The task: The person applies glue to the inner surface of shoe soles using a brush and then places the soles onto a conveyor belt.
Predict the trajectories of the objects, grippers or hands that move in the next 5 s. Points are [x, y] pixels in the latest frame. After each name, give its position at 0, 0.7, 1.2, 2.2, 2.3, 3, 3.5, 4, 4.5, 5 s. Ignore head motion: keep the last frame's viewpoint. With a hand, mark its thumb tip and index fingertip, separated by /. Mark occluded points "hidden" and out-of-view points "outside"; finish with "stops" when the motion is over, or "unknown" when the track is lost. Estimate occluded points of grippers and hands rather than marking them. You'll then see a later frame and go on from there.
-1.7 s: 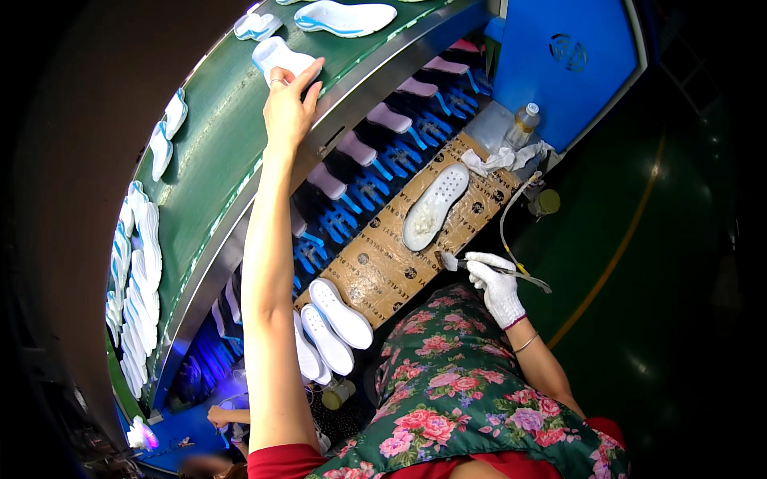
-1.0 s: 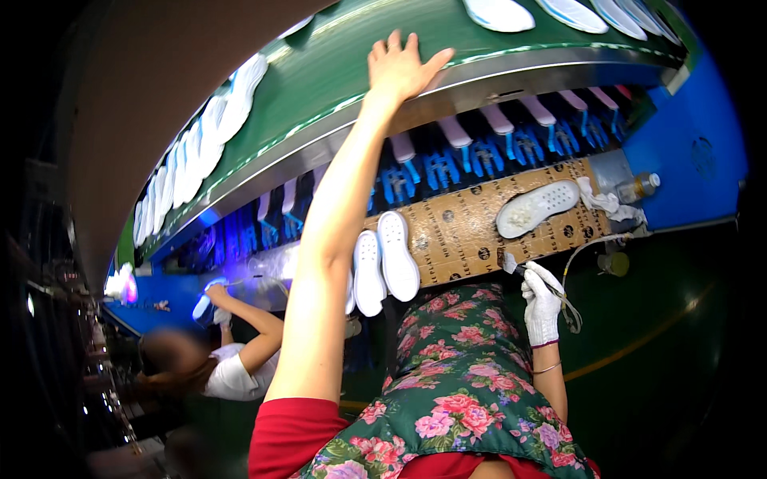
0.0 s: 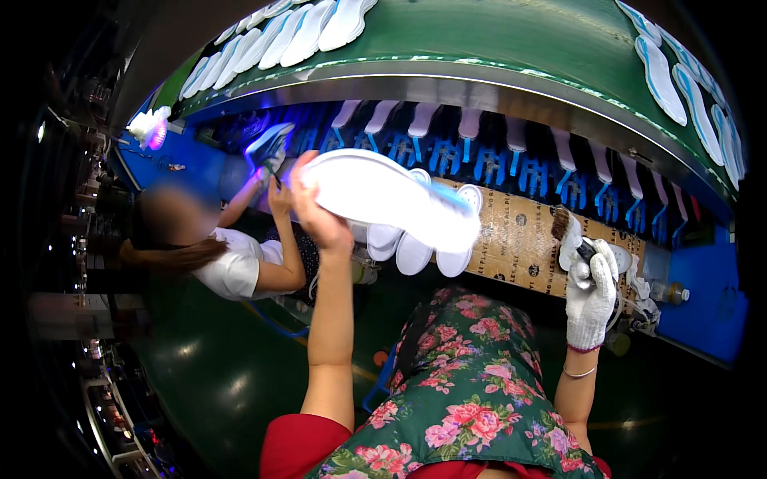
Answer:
glue brush with feed tube: [585, 249] [534, 255] [538, 260] [495, 285] [487, 294] [498, 293] [495, 293] [558, 238] [538, 257] [553, 215]
white sole with blue stripe: [389, 198] [493, 267] [487, 259] [485, 195] [473, 196] [514, 205] [519, 240] [515, 229] [510, 226] [504, 226]
left hand: [314, 183]/[314, 153] [443, 235]/[519, 253] [447, 228]/[491, 222] [428, 181]/[507, 215] [416, 181]/[498, 204] [474, 155]/[534, 199] [534, 207]/[525, 222] [509, 221]/[528, 222] [465, 219]/[512, 216] [465, 221]/[511, 210]
right hand: [595, 258]/[594, 241] [530, 270]/[533, 249] [527, 264]/[530, 243] [489, 294]/[488, 280] [484, 303]/[483, 291] [493, 307]/[491, 295] [493, 299]/[489, 290] [562, 247]/[563, 235] [535, 273]/[540, 256] [531, 258]/[550, 227]

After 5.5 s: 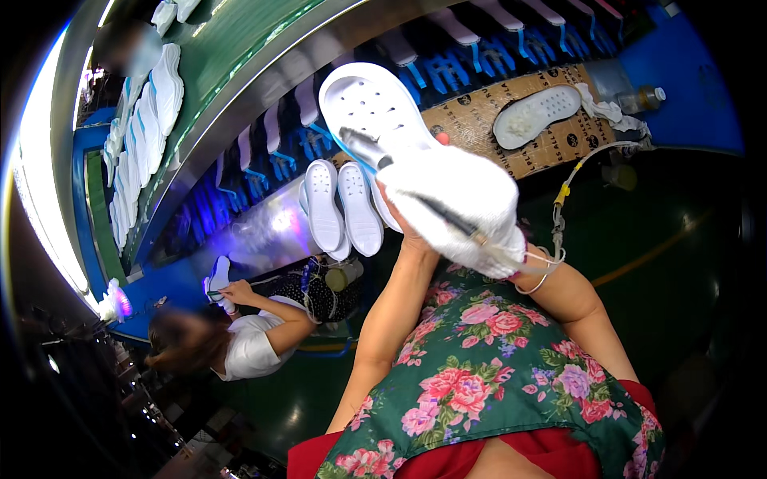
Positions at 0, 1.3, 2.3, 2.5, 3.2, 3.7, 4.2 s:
glue brush with feed tube: [393, 171] [446, 208] [450, 222] [462, 213] [527, 210] [534, 197] [494, 172]
white sole with blue stripe: [389, 144] [371, 135] [422, 116] [421, 126] [415, 144] outside outside
white sole with blue stripe: [169, 86] [169, 86] [169, 86] [169, 86] [169, 86] [169, 86] [170, 103]
left hand: [362, 181]/[405, 134] [311, 166]/[402, 105] [343, 124]/[441, 106] [356, 130]/[438, 116] [336, 188]/[428, 123] outside [183, 120]/[172, 119]
right hand: [418, 209]/[408, 162] [444, 223]/[438, 209] [451, 237]/[445, 222] [462, 227]/[459, 212] [533, 220]/[525, 203] [533, 197]/[534, 187] [502, 168]/[498, 158]

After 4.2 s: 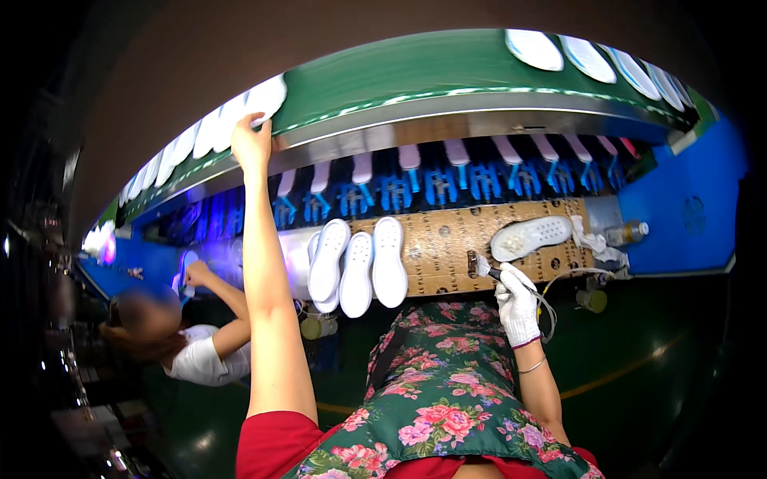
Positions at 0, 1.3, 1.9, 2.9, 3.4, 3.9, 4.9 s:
glue brush with feed tube: [497, 274] [406, 262] [400, 283] [380, 337] [393, 323] [478, 275] [529, 240]
white sole with blue stripe: [265, 99] [394, 285] [390, 283] [349, 251] [385, 248] [417, 166] [474, 242]
left hand: [268, 121]/[258, 114] [353, 271]/[399, 249] [348, 265]/[405, 250] [302, 243]/[375, 242] [334, 216]/[411, 230] [421, 196]/[462, 214] [426, 242]/[465, 226]
right hand: [505, 273]/[504, 264] [408, 278]/[404, 259] [404, 302]/[394, 289] [384, 346]/[370, 340] [393, 341]/[380, 332] [469, 283]/[463, 273] [527, 251]/[530, 235]

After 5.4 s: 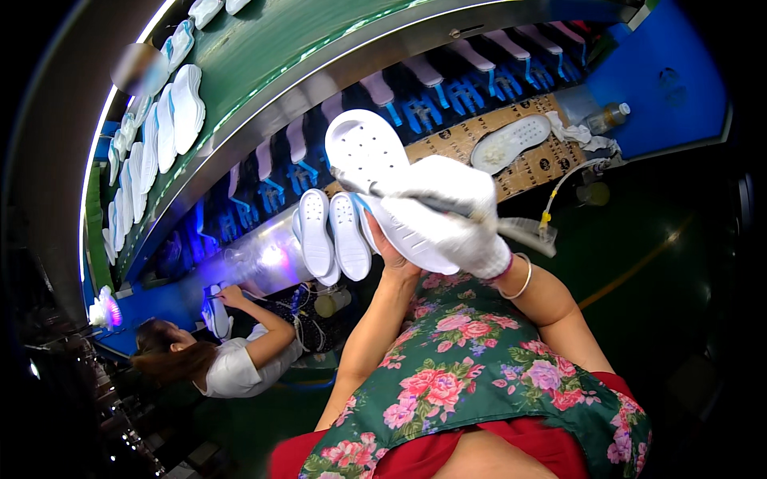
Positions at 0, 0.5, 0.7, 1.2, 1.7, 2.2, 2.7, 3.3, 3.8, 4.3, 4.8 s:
glue brush with feed tube: [389, 195] [385, 202] [401, 186] [394, 238] [400, 234] [412, 238] [405, 248] [455, 157] [507, 202] [514, 204] [466, 199]
white sole with blue stripe: [389, 192] [368, 169] [359, 171] [344, 168] [353, 153] [370, 156] [391, 160] [407, 178] [385, 160] outside outside
left hand: [365, 209]/[398, 179] [340, 198]/[392, 154] [326, 196]/[375, 146] [310, 191]/[367, 144] [308, 182]/[382, 142] [307, 160]/[394, 136] [318, 153]/[415, 147] [359, 181]/[419, 170] [318, 209]/[388, 140] outside [193, 145]/[181, 142]
right hand: [404, 216]/[391, 183] [388, 221]/[380, 196] [402, 220]/[393, 194] [397, 246]/[386, 234] [404, 249]/[394, 237] [412, 253]/[405, 242] [410, 264]/[404, 252] [458, 171]/[452, 155] [510, 213]/[506, 199] [520, 205]/[520, 196] [471, 199]/[468, 190]

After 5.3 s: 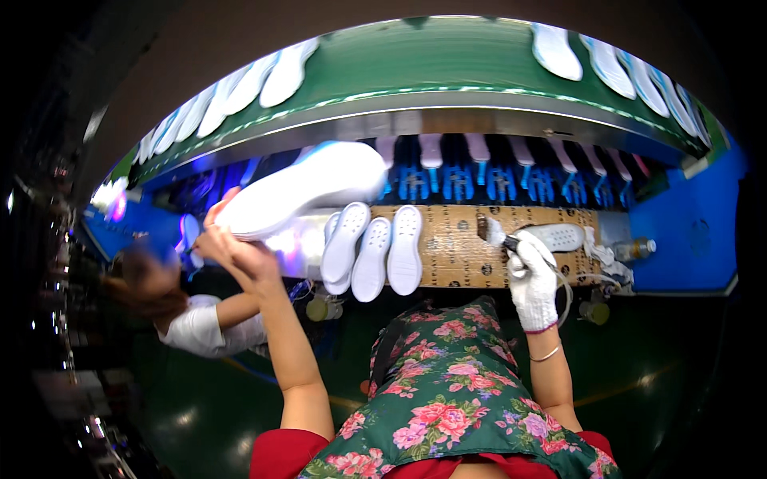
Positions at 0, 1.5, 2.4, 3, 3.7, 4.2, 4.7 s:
glue brush with feed tube: [513, 244] [423, 241] [391, 271] [400, 281] [402, 297] [404, 295] [479, 199]
white sole with blue stripe: [302, 189] [415, 265] [391, 243] [347, 232] [378, 217] [415, 231] [341, 93]
left hand: [223, 217]/[225, 196] [372, 253]/[423, 236] [345, 242]/[386, 217] [304, 240]/[383, 223] [328, 201]/[406, 201] [385, 191]/[427, 203] [316, 105]/[346, 72]
right hand: [522, 246]/[520, 235] [426, 253]/[421, 244] [406, 281]/[396, 277] [406, 303]/[393, 293] [410, 315]/[396, 308] [411, 310]/[399, 302] [501, 199]/[493, 184]

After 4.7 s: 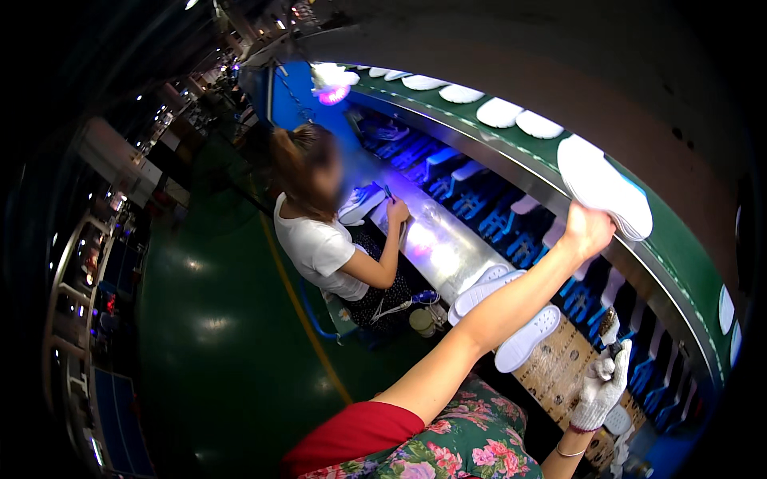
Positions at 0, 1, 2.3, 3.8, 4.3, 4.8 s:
glue brush with feed tube: [612, 345] [592, 354] [575, 357] [563, 387] [540, 400] [613, 387]
white sole with blue stripe: [603, 187] [560, 344] [573, 322] [598, 337] [604, 349] [582, 356]
left hand: [588, 181]/[621, 178] [535, 334]/[565, 342] [548, 309]/[586, 318] [581, 295]/[609, 342] [588, 302]/[613, 353] [575, 325]/[593, 356]
right hand: [624, 358]/[628, 342] [586, 371]/[595, 358] [555, 376]/[579, 354] [548, 399]/[556, 389] [534, 409]/[542, 399] [600, 394]/[611, 386]

